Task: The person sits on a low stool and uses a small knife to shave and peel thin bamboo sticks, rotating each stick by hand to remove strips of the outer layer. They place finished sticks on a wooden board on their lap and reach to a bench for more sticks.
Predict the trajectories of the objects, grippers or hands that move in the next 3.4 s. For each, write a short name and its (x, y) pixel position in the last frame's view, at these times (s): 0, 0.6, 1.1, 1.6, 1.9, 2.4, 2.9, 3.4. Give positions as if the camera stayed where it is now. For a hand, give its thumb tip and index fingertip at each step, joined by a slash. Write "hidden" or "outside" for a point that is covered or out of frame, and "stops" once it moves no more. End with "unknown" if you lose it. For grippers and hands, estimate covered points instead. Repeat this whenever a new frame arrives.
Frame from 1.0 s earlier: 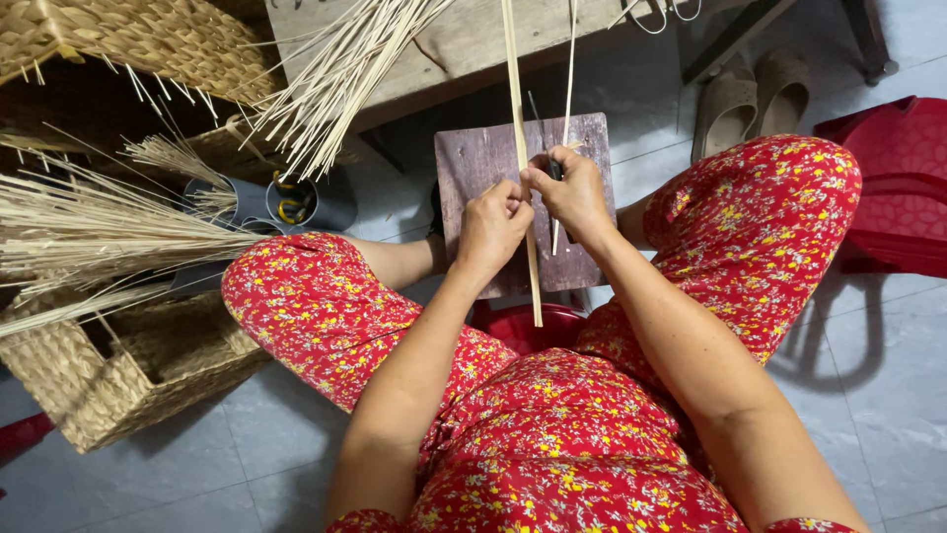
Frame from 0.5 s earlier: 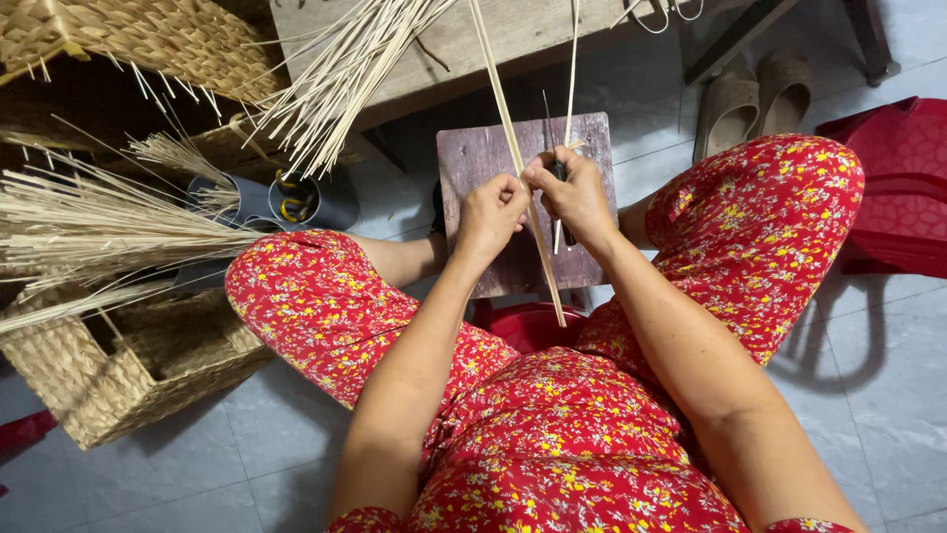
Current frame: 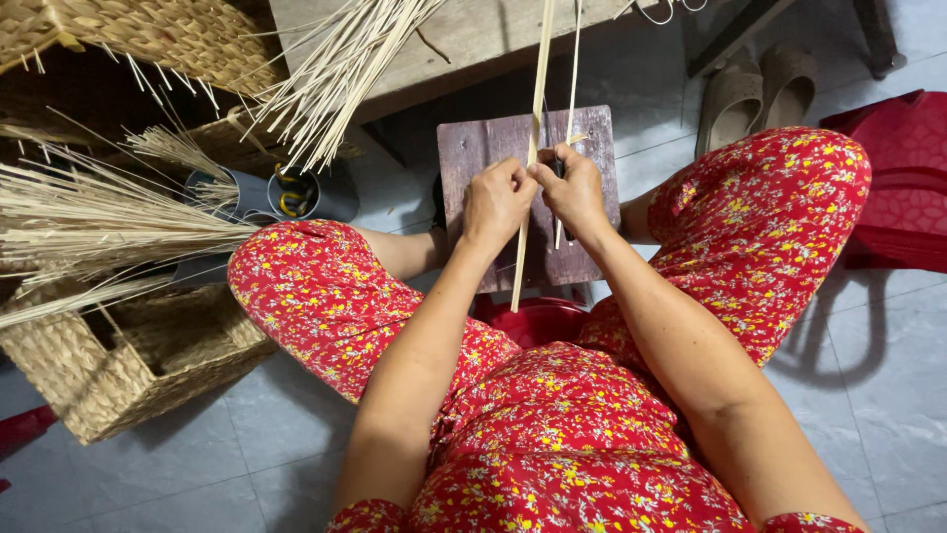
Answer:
small black-handled knife: (555, 151) (561, 149) (558, 150) (566, 136) (556, 156) (729, 307) (791, 326) (704, 307)
thin bamboo stick: (536, 121) (526, 120) (526, 113) (486, 103) (427, 99) (474, 166) (513, 259) (571, 242)
thin bamboo stick: hidden hidden (548, 103) (545, 104) (554, 98) (554, 82) stops
left hand: (528, 173)/(518, 180) (534, 173)/(521, 181) (527, 169)/(515, 172) (493, 155)/(486, 159) (460, 136)/(458, 144) (568, 257)/(566, 263) (663, 295)/(677, 285) (605, 249)/(623, 237)
right hand: (533, 166)/(539, 165) (535, 161)/(538, 162) (535, 158)/(537, 163) (550, 136)/(549, 133) (551, 172)/(545, 161) (702, 316)/(699, 295) (774, 333)/(775, 281) (705, 303)/(682, 236)

